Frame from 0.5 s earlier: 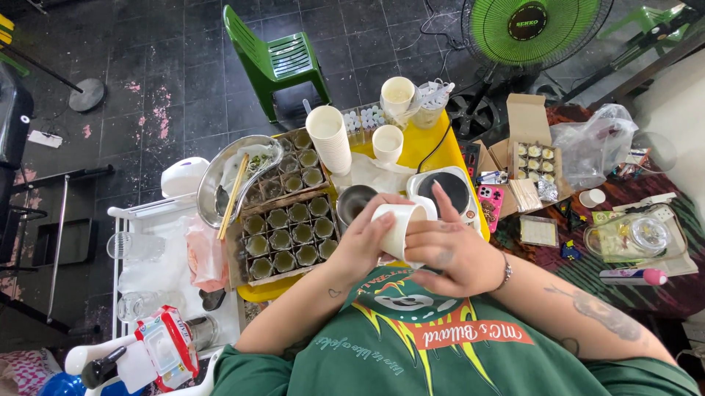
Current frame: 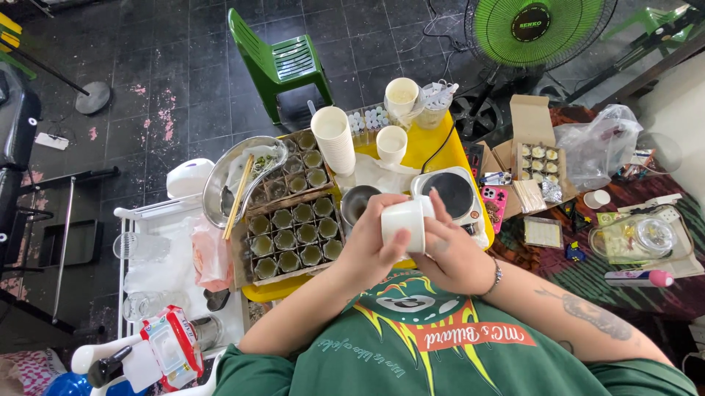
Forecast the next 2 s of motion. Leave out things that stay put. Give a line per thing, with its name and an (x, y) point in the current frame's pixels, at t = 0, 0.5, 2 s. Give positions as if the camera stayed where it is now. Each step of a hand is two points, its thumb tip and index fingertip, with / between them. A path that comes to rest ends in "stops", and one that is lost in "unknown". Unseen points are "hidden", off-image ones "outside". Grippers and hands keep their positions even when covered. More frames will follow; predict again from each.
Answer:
left hand: (406, 230)/(403, 204) (414, 258)/(395, 208) (388, 216)/(407, 210)
right hand: (420, 253)/(402, 241) (415, 268)/(401, 239) (416, 263)/(410, 245)

